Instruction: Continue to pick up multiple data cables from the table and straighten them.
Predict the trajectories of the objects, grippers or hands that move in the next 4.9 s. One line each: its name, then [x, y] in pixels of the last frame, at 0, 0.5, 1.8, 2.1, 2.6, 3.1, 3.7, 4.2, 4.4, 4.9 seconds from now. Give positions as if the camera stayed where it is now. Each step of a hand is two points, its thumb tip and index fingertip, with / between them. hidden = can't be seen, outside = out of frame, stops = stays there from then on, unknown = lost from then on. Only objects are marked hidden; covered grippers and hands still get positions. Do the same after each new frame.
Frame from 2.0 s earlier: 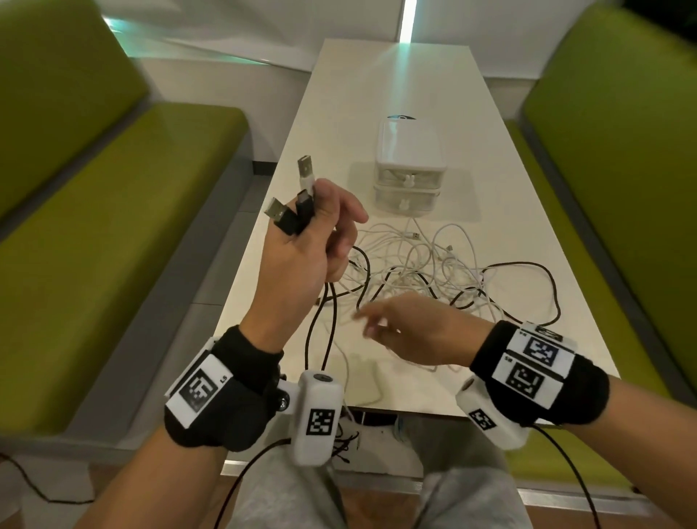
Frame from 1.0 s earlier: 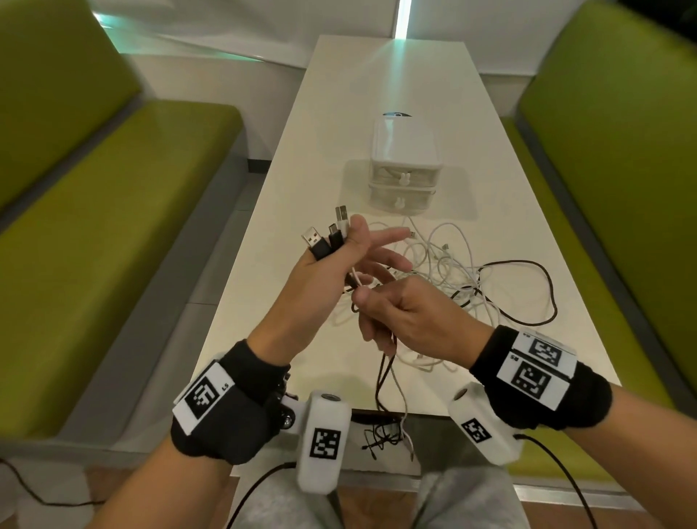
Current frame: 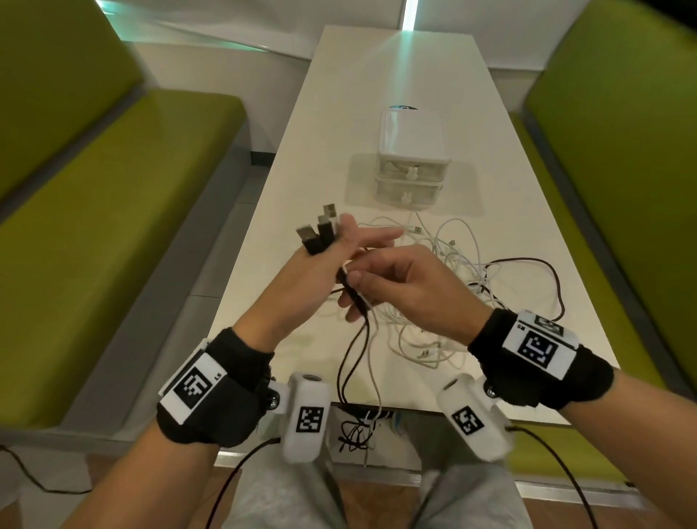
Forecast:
bundle of black and white USB cables: [321, 236] [277, 247] [254, 213] [203, 204] [245, 209] [222, 209] [215, 214] [253, 217] [269, 219] [267, 225]
black data cable: [485, 284] [429, 282] [382, 261] [379, 261] [457, 292] [435, 284] [438, 287] [383, 290] [387, 292] [392, 294]
white data cable: hidden hidden [346, 278] [362, 265] [342, 349] [342, 355] [323, 278] [352, 224] [382, 180] [428, 131]
left hand: [349, 211]/[397, 229] [298, 224]/[332, 260] [269, 178]/[314, 212] [214, 170]/[262, 201] [260, 177]/[308, 214] [238, 175]/[289, 215] [230, 183]/[279, 217] [271, 189]/[303, 225] [292, 194]/[315, 229] [284, 200]/[305, 236]
right hand: [355, 278]/[341, 283] [342, 288]/[341, 290] [362, 278]/[387, 294] [392, 266]/[423, 284] [318, 291]/[303, 253] [299, 326]/[286, 253] [328, 291]/[320, 299] [369, 215]/[350, 229] [403, 184]/[377, 194] [460, 139]/[440, 154]

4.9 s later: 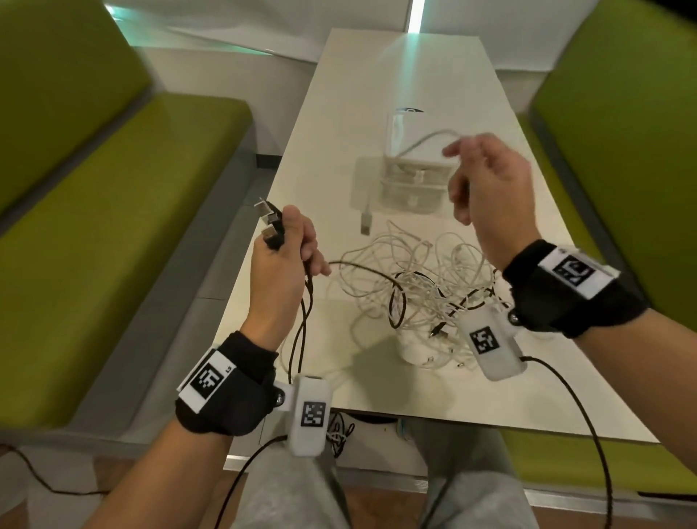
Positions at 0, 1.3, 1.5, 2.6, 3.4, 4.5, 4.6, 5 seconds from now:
bundle of black and white USB cables: [273, 229] [314, 229] [267, 212] [224, 166] [340, 245] [383, 274] [383, 272] [319, 245]
black data cable: [400, 300] [422, 304] [390, 291] [371, 229] [397, 246] [478, 281] [480, 280] [393, 262]
left hand: [290, 205]/[312, 240] [335, 212]/[357, 223] [286, 176]/[320, 201] [257, 129]/[282, 166] [359, 225]/[379, 259] [370, 279]/[395, 244] [370, 273]/[388, 251] [327, 238]/[335, 239]
right hand: [469, 142]/[448, 157] [372, 239]/[364, 244] [389, 294]/[390, 309] [370, 230]/[402, 267] [364, 235]/[379, 259] [395, 264]/[404, 283] [397, 271]/[409, 289] [388, 266]/[406, 287]

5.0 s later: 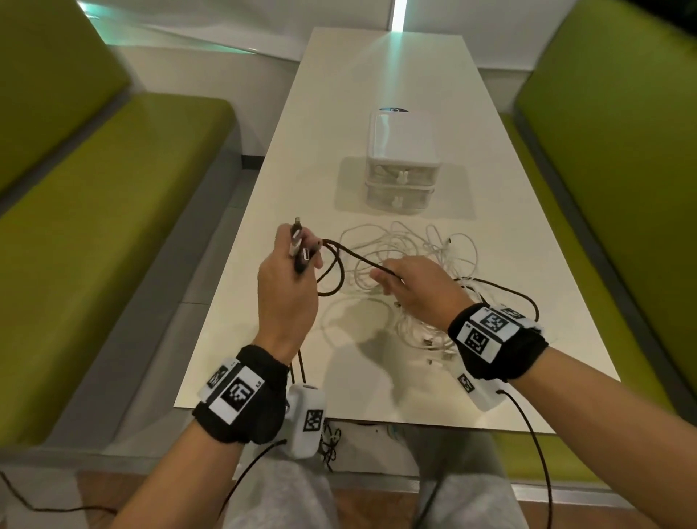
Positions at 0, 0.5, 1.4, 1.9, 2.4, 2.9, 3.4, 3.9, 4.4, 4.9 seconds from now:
bundle of black and white USB cables: [298, 251] [336, 267] [239, 199] [379, 254] [331, 185] [277, 172] [399, 261] [326, 201] [260, 224] [273, 234]
black data cable: [376, 266] [377, 258] [354, 217] [400, 237] [375, 208] [328, 237] [301, 272] [372, 191] [291, 310] [286, 332]
tangled pile of white cables: [414, 273] [414, 273] [410, 297] [408, 312] [411, 308] [401, 310] [408, 316] [393, 302] stops
left hand: [307, 243]/[315, 245] [324, 272]/[341, 216] [259, 173]/[278, 185] [364, 255]/[399, 215] [332, 183]/[352, 177] [291, 161]/[310, 167] [384, 267]/[405, 240] [327, 201]/[349, 208] [282, 212]/[308, 224] [289, 226]/[315, 250]
right hand: [372, 270]/[391, 290] [380, 260]/[397, 274] [394, 252]/[395, 257] [401, 244]/[402, 254] [386, 255]/[393, 261] [395, 262]/[389, 262] [425, 260]/[409, 261] [387, 241]/[384, 245] [312, 330]/[293, 286] [293, 350]/[310, 353]

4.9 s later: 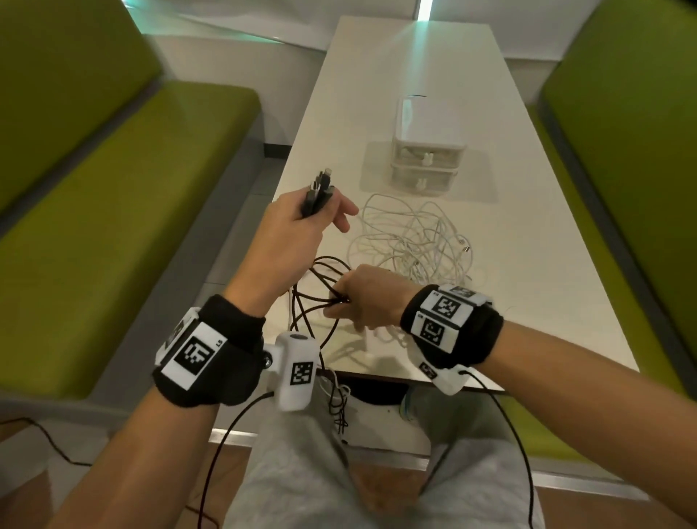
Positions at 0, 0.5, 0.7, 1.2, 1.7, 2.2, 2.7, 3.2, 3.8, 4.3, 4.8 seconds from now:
bundle of black and white USB cables: [317, 195] [319, 208] [308, 207] [312, 212] [322, 250] [348, 278] [319, 219] [336, 222] [352, 230] [364, 233] [383, 239]
black data cable: [321, 288] [349, 353] [347, 354] [342, 375] [341, 365] [327, 415] [334, 360] [351, 362] [354, 353] [359, 353] [386, 350]
white data cable: hidden hidden hidden hidden hidden hidden hidden hidden [439, 348] [439, 332] [421, 236]
left hand: [331, 188]/[352, 211] [339, 204]/[354, 238] [329, 203]/[345, 240] [339, 214]/[353, 250] [345, 253]/[353, 289] [368, 285]/[370, 320] [353, 212]/[373, 256] [365, 209]/[398, 243] [378, 216]/[404, 255] [392, 220]/[418, 215] [430, 230]/[426, 269]
right hand: [324, 309]/[338, 314] [367, 390]/[394, 412] [365, 384]/[391, 421] [357, 403]/[397, 467] [364, 397]/[356, 392] [347, 392]/[347, 384] [349, 408]/[341, 378] [387, 322]/[387, 330] [429, 320]/[422, 314] [438, 353]/[444, 352] [417, 238]/[417, 239]

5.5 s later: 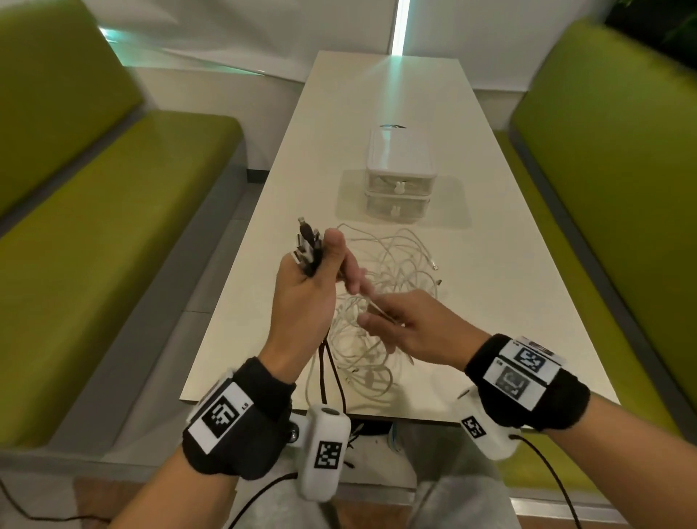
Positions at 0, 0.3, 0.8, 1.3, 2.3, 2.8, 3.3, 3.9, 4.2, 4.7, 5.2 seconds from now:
bundle of black and white USB cables: [309, 251] [251, 225] [355, 281] [377, 283] [413, 283] [390, 278] [372, 235] [401, 291] [372, 263] [380, 259] [333, 217]
white data cable: [370, 303] [359, 288] [381, 297] [385, 302] [357, 232] [357, 235] [389, 280] [330, 261] [397, 277] [402, 274] [388, 235]
left hand: [334, 225]/[358, 275] [298, 198]/[317, 264] [379, 269]/[385, 290] [372, 293]/[394, 251] [388, 282]/[438, 215] [376, 276]/[374, 281] [349, 239]/[372, 206] [376, 287]/[399, 267] [356, 264]/[382, 264] [358, 259]/[398, 223] [318, 221]/[337, 223]
right hand: [357, 316]/[377, 332] [359, 289]/[380, 308] [391, 289]/[387, 302] [376, 289]/[372, 304] [394, 291]/[390, 302] [380, 285]/[394, 307] [402, 273]/[413, 306] [407, 293]/[406, 300] [395, 284]/[408, 305] [395, 284]/[406, 300] [406, 283]/[419, 303]

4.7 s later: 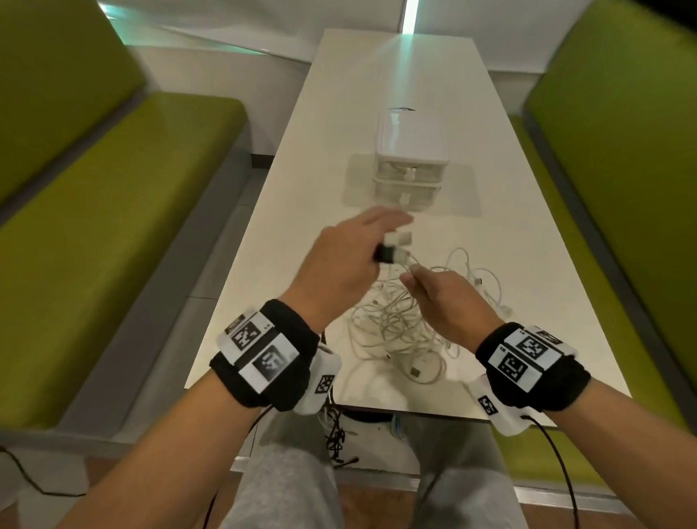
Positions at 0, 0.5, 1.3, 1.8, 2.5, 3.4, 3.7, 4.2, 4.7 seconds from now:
bundle of black and white USB cables: [390, 250] [341, 204] [390, 256] [345, 212] [330, 240] [323, 239] [314, 226] [294, 217] [297, 214]
white data cable: [412, 265] [398, 224] [394, 227] [376, 253] [432, 379] [373, 303] [399, 300] [395, 297] [392, 303]
left hand: [367, 249]/[409, 212] [325, 209]/[346, 212] [379, 254]/[405, 249] [363, 211]/[375, 217] [352, 228]/[362, 263] [357, 219]/[367, 262] [344, 205]/[359, 252] [327, 193]/[351, 242] [329, 191]/[351, 240]
right hand: [404, 275]/[415, 292] [416, 275]/[428, 295] [400, 273]/[405, 290] [406, 276]/[400, 276] [403, 403]/[431, 410] [357, 287]/[338, 273] [375, 287]/[372, 301] [387, 319]/[378, 335] [377, 321]/[341, 314]

